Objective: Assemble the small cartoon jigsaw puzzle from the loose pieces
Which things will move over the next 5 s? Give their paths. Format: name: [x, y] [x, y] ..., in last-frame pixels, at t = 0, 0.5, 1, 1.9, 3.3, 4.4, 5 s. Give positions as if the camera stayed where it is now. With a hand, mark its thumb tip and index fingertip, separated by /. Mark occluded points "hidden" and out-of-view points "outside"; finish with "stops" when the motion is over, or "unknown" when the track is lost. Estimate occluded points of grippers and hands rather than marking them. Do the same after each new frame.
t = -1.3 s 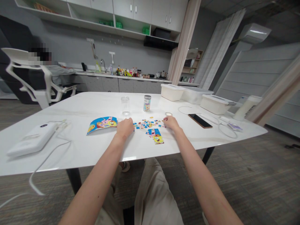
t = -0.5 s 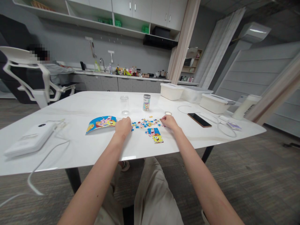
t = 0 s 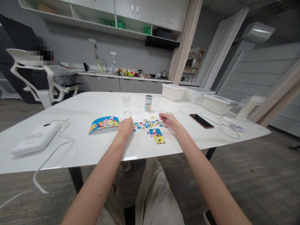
right hand: [161, 116]/[159, 115] [158, 120]/[160, 117] [158, 119]/[157, 116] [157, 120]/[158, 117] [158, 121]/[157, 117] [157, 121]/[157, 116] [161, 120]/[159, 117]

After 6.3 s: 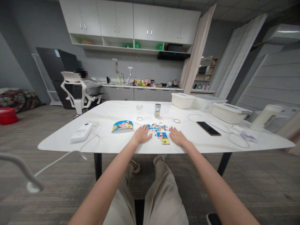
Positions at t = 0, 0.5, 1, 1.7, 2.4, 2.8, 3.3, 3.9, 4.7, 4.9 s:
pile of loose colorful puzzle pieces: [157, 128] [159, 125] [158, 125] [157, 124] [155, 125] [154, 125] [153, 124] [155, 125] [150, 126] [150, 126]
left hand: [152, 134]/[149, 127] [155, 131]/[156, 127] [156, 130]/[156, 125] [156, 129]/[156, 122] [154, 129]/[154, 124] [152, 126]/[150, 125] [161, 131]/[165, 132] [153, 127]/[153, 128] [152, 127]/[151, 129] [151, 124]/[152, 124]
right hand: [171, 133]/[170, 129] [164, 128]/[162, 124] [161, 127]/[161, 123] [157, 123]/[156, 119] [158, 131]/[155, 125] [154, 124]/[152, 121] [161, 115]/[158, 120] [161, 117]/[159, 122] [157, 117]/[156, 124] [157, 117]/[155, 124]

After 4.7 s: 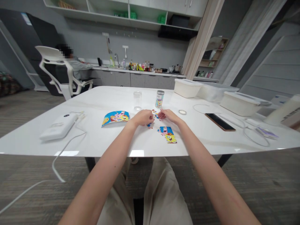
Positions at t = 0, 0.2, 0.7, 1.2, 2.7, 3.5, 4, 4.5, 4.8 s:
left hand: [152, 119]/[150, 121] [150, 116]/[151, 116] [151, 118]/[151, 119] [151, 116]/[153, 116] [149, 117]/[151, 117] stops
right hand: [158, 108]/[157, 116] [158, 107]/[156, 117] [156, 109]/[155, 118] [158, 112]/[154, 114] [158, 113]/[155, 113] [159, 117]/[156, 116] [158, 121]/[155, 118] stops

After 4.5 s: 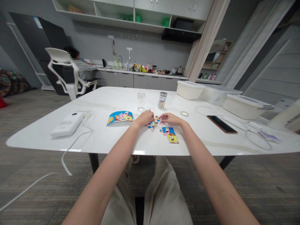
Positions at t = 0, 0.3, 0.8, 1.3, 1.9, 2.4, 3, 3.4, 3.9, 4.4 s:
left hand: [153, 119]/[153, 119] [153, 119]/[154, 119] [156, 114]/[154, 112] [157, 115]/[154, 112] [158, 116]/[156, 114] [157, 114]/[155, 113] [159, 118]/[155, 113] stops
right hand: [161, 122]/[158, 119] [161, 120]/[158, 117] [160, 118]/[157, 118] [158, 116]/[157, 118] [157, 116]/[157, 118] [158, 117]/[157, 118] [158, 118]/[157, 117] [158, 117]/[157, 118] stops

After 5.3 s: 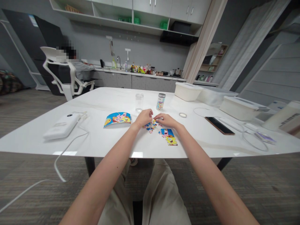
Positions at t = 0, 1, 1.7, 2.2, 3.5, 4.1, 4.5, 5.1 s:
left hand: [150, 118]/[153, 116] [152, 120]/[153, 121] [157, 126]/[159, 126] [159, 126]/[158, 126] [157, 120]/[156, 122] stops

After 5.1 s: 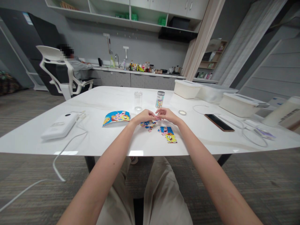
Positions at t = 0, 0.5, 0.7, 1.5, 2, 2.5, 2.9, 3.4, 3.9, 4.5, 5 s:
small pink puzzle piece: [156, 117] [158, 115] [157, 116] [157, 119] [157, 120] [157, 120] [157, 120] [157, 122] [157, 122] [157, 123] [159, 127]
left hand: [158, 120]/[156, 121] [159, 116]/[157, 118] [159, 116]/[157, 118] [157, 121]/[155, 122] [157, 120]/[154, 123] [157, 121]/[155, 122] [157, 121]/[154, 122] [156, 124]/[155, 125] [157, 126]/[155, 127] [159, 126]/[155, 127] [156, 120]/[155, 122]
right hand: [156, 118]/[156, 114] [159, 115]/[157, 112] [158, 117]/[157, 113] [157, 119]/[157, 115] [158, 121]/[156, 118] [158, 119]/[157, 118] [158, 122]/[157, 119] [158, 122]/[156, 118] [158, 120]/[156, 118] [159, 125]/[157, 123] [159, 131]/[158, 127]

